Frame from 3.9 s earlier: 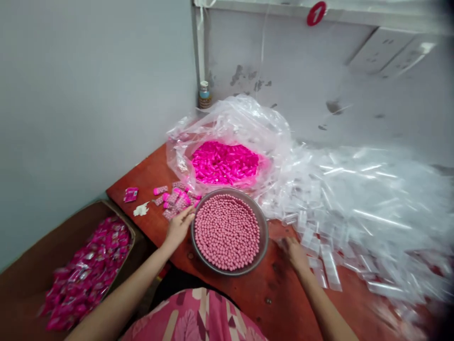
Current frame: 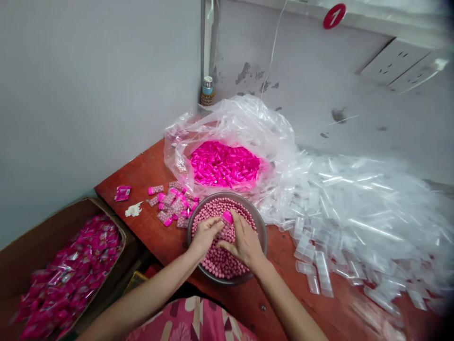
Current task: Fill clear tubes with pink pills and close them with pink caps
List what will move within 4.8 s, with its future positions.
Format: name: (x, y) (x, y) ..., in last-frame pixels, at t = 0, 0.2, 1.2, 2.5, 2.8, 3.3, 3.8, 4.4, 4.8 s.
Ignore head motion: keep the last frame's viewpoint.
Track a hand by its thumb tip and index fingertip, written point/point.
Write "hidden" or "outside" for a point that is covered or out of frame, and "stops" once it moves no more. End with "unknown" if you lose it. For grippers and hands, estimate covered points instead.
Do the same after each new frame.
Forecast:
clear plastic tube: hidden hidden hidden (224, 242) (217, 210) (215, 228) (227, 231) (224, 231) (216, 226)
clear plastic tube: hidden hidden hidden hidden (239, 234) (235, 219) stops
right hand: (223, 237)/(230, 211) (220, 234)/(228, 210) (313, 271)/(305, 261) (235, 248)/(234, 252) (246, 235)/(242, 234) (221, 232)/(217, 230) (232, 237)/(228, 222) (226, 237)/(226, 235) (221, 231)/(221, 230)

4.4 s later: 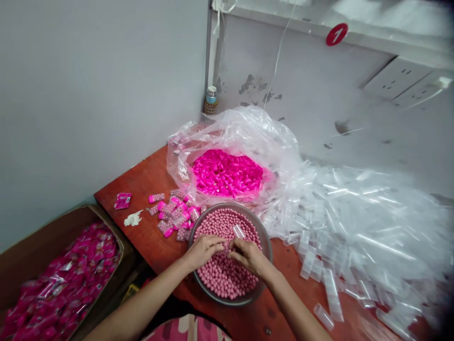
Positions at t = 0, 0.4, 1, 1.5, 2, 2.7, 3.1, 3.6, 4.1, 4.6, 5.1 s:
clear plastic tube: (228, 246) (219, 240) (202, 216) (217, 216) (239, 240) (237, 255) (235, 250) (229, 266) (181, 220) hidden hidden
pink cap: hidden hidden hidden (225, 212) (246, 239) (243, 253) (246, 251) (236, 264) (188, 217) hidden hidden
clear plastic tube: (239, 232) (239, 232) (239, 232) (239, 232) (239, 232) (239, 232) (239, 232) (239, 232) (238, 227) (237, 252) (236, 251)
left hand: (223, 246)/(229, 244) (214, 237)/(220, 239) (198, 213)/(203, 210) (217, 220)/(219, 211) (239, 244)/(245, 235) (242, 258)/(249, 256) (238, 254)/(242, 243) (233, 266)/(242, 257) (190, 222)/(190, 211) (230, 253)/(234, 253) (202, 240)/(206, 236)
right hand: (229, 253)/(229, 251) (224, 246)/(224, 245) (216, 184)/(214, 184) (226, 215)/(222, 209) (252, 242)/(244, 232) (249, 259)/(240, 245) (267, 258)/(260, 248) (239, 259)/(232, 255) (239, 231)/(240, 222) (236, 257)/(235, 248) (234, 240)/(228, 241)

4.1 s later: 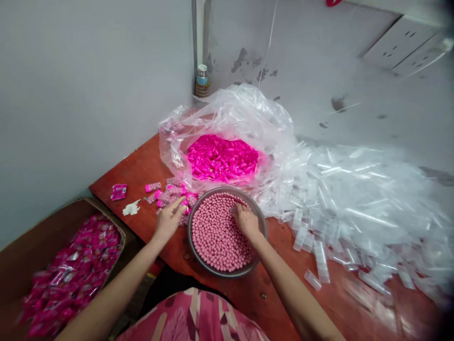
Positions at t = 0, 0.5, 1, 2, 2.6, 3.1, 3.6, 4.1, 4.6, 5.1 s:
clear plastic tube: (235, 209) (233, 230) (232, 230) (231, 229) (217, 225) (216, 220) (206, 204) (220, 198) (241, 218) (235, 227)
pink cap: hidden hidden hidden hidden hidden hidden hidden (230, 205) (253, 216) (243, 227)
left hand: (186, 206)/(186, 197) (227, 232)/(231, 232) (199, 223)/(203, 219) (228, 232)/(233, 224) (222, 227)/(221, 220) (217, 218)/(219, 212) (204, 201)/(207, 198) (219, 194)/(221, 190) (242, 219)/(244, 213) (237, 227)/(243, 223)
right hand: (236, 212)/(236, 204) (232, 235)/(232, 227) (230, 221)/(225, 222) (235, 236)/(230, 229) (267, 246)/(265, 240) (249, 204)/(246, 200) (221, 170)/(223, 169) (230, 192)/(226, 192) (256, 224)/(250, 212) (250, 233)/(239, 217)

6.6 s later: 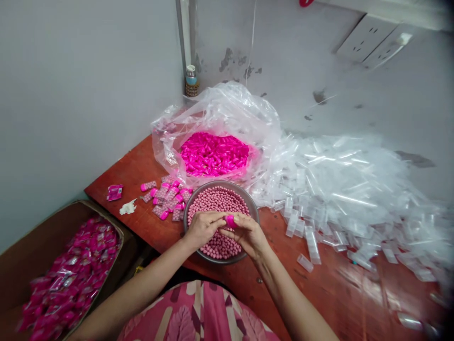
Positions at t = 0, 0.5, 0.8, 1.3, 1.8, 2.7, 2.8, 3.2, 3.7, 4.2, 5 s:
clear plastic tube: (224, 223) (195, 197) hidden hidden hidden hidden hidden hidden hidden hidden hidden
pink cap: (231, 221) (198, 189) hidden hidden hidden hidden hidden hidden hidden hidden hidden
clear plastic tube: (305, 262) (305, 262) (306, 260) (261, 221) (208, 209) (219, 219) (219, 216) (209, 209) (197, 197) (208, 190) (226, 214)
pink cap: hidden hidden hidden hidden hidden hidden hidden hidden hidden (209, 175) (232, 211)
left hand: (225, 221)/(233, 214) (197, 196)/(193, 189) unknown
right hand: (234, 218)/(229, 214) (271, 235)/(264, 231) (311, 262)/(307, 255) (265, 224)/(262, 219) (212, 210)/(209, 209) (222, 223)/(217, 215) (221, 221)/(217, 216) (218, 200)/(217, 198) (199, 148)/(204, 145) (214, 181)/(209, 176) (233, 216)/(222, 197)

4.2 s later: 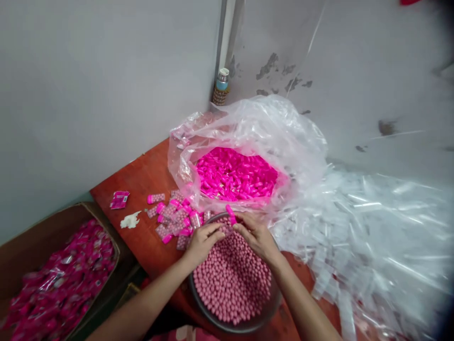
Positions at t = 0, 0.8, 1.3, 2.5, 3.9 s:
clear plastic tube: (225, 228) (260, 300) (244, 288) hidden hidden
pink cap: (231, 214) (260, 282) (239, 255) hidden hidden
clear plastic tube: hidden hidden hidden (340, 294) outside
left hand: (223, 233)/(227, 227) (252, 283)/(249, 293) (238, 265)/(241, 254) (265, 282)/(260, 262) outside
right hand: (236, 224)/(230, 214) (261, 293)/(250, 265) (232, 278)/(243, 248) (332, 296)/(327, 294) outside

